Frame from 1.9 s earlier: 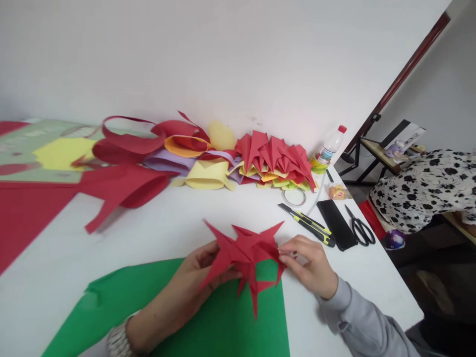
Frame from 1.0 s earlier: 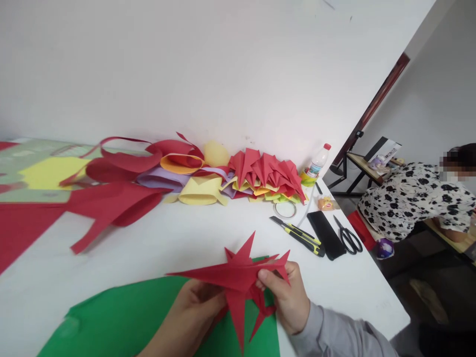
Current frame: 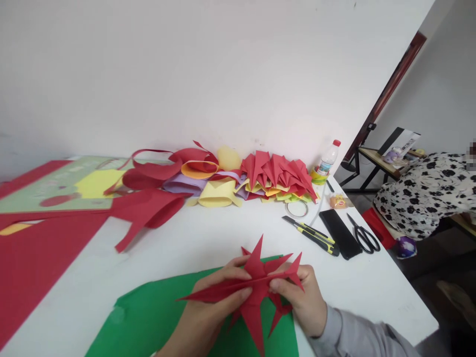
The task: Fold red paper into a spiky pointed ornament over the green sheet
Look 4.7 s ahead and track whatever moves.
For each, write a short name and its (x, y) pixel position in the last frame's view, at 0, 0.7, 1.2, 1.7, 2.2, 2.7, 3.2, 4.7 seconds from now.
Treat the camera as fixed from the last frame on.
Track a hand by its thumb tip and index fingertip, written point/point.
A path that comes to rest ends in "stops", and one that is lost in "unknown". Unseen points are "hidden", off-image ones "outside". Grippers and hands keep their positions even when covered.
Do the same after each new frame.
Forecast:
red folded paper ornament: (251, 284) (244, 285) (246, 290) (242, 288) (242, 292) (246, 295) (246, 287) (244, 287)
left hand: (252, 285)/(245, 283) (247, 283)/(240, 280) (252, 291)/(246, 292) (240, 290)/(241, 293) (229, 311)/(250, 305) (233, 316)/(243, 312) (240, 302)/(244, 301) (251, 283)/(246, 287)
right hand: (268, 284)/(265, 286) (283, 275)/(279, 272) (285, 270)/(279, 273) (289, 283)/(277, 270) (286, 277)/(280, 267) (285, 277)/(281, 279) (292, 272)/(283, 273) (281, 275)/(288, 279)

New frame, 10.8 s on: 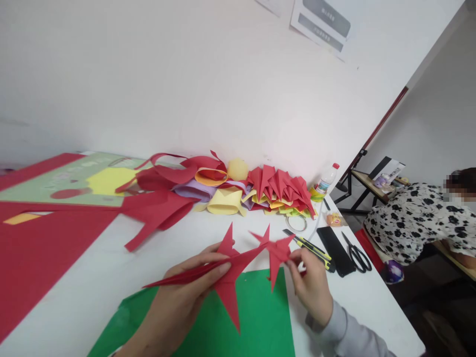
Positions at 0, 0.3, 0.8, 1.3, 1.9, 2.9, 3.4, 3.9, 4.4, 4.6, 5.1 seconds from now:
red folded paper ornament: (225, 270) (229, 271) (242, 286) (260, 278) (256, 288) (247, 305) (249, 301) (255, 308) (258, 306) (255, 304) (264, 285)
red folded paper ornament: (274, 250) (294, 186) hidden hidden hidden hidden hidden hidden hidden hidden hidden
left hand: (224, 272)/(229, 267) (235, 266)/(232, 265) (246, 285)/(243, 282) (239, 272)/(235, 288) (238, 291)/(252, 288) unknown
right hand: (290, 260)/(286, 262) (299, 191)/(297, 189) (255, 308)/(252, 281) (263, 275)/(266, 274) (249, 294)/(251, 289) (262, 285)/(261, 284) (257, 311)/(251, 293) (259, 315)/(248, 301) (259, 314)/(261, 314) (265, 306)/(267, 314) (269, 287)/(271, 296)

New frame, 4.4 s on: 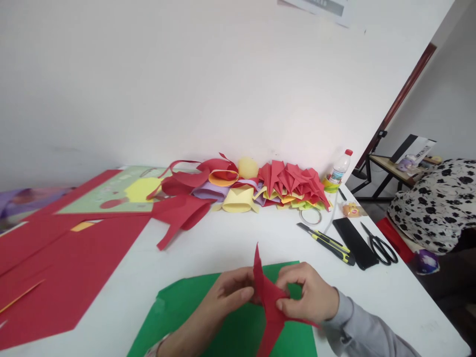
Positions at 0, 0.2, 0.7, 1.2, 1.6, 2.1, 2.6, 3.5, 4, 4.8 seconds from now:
red folded paper ornament: (272, 301) (270, 299) (279, 280) (280, 270) (280, 262) (271, 282) (264, 323) (274, 279) (268, 273) (276, 268)
left hand: (260, 287)/(265, 292) (241, 268)/(252, 261) (254, 279)/(266, 273) (249, 277)/(262, 279) (260, 293)/(264, 280) (261, 272)/(263, 268) (266, 307)/(277, 291) (263, 279)/(261, 270) (259, 273)/(257, 264) (262, 268)/(260, 274)
right hand: (275, 308)/(277, 308) (282, 301)/(284, 308) (284, 281)/(287, 291) (287, 268)/(286, 280) (286, 263)/(284, 269) (277, 280)/(274, 285) (276, 318)/(261, 334) (270, 283)/(270, 294) (276, 279)/(277, 269) (282, 264)/(284, 266)

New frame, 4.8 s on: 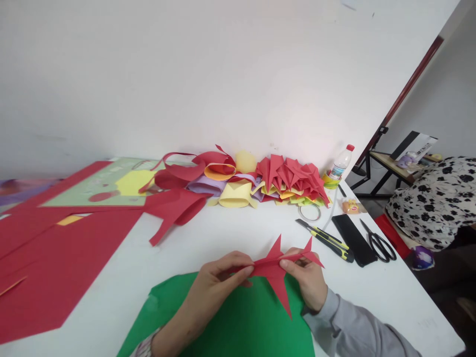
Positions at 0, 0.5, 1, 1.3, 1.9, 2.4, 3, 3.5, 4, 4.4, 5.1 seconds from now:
red folded paper ornament: (274, 266) (278, 261) (277, 261) (277, 258) (278, 258) (278, 255) (271, 264) stops
left hand: (260, 266)/(257, 272) (256, 261)/(251, 268) (252, 260)/(246, 260) (253, 261)/(248, 259) (249, 258)/(245, 262) (241, 251)/(239, 246) (278, 290)/(273, 303) (278, 291)/(271, 305) (275, 289)/(270, 298) (270, 282)/(267, 293) (256, 271)/(252, 266)
right hand: (280, 261)/(282, 263) (285, 255)/(285, 255) (284, 254)/(284, 255) (285, 253)/(284, 254) (285, 253)/(283, 253) (288, 251)/(286, 250) (277, 262)/(277, 260) (276, 263)/(277, 261) (276, 262)/(276, 261) (280, 260)/(278, 260) (283, 256)/(280, 260)

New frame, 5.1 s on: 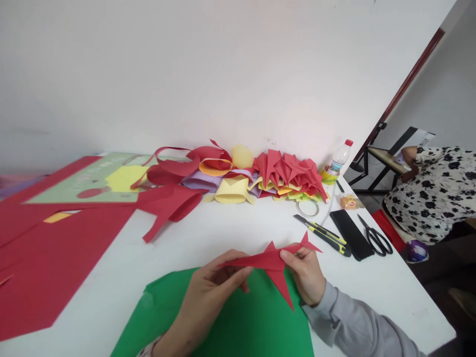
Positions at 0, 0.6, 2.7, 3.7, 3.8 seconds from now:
red folded paper ornament: (271, 261) (271, 262) (238, 249) (227, 255) (227, 255)
left hand: (253, 267)/(249, 262) (253, 267)/(250, 270) (241, 255)/(241, 251) (230, 255)/(236, 252) (231, 255)/(236, 252)
right hand: (280, 252)/(278, 256) (280, 253)/(279, 255) (370, 233)/(370, 232) unknown

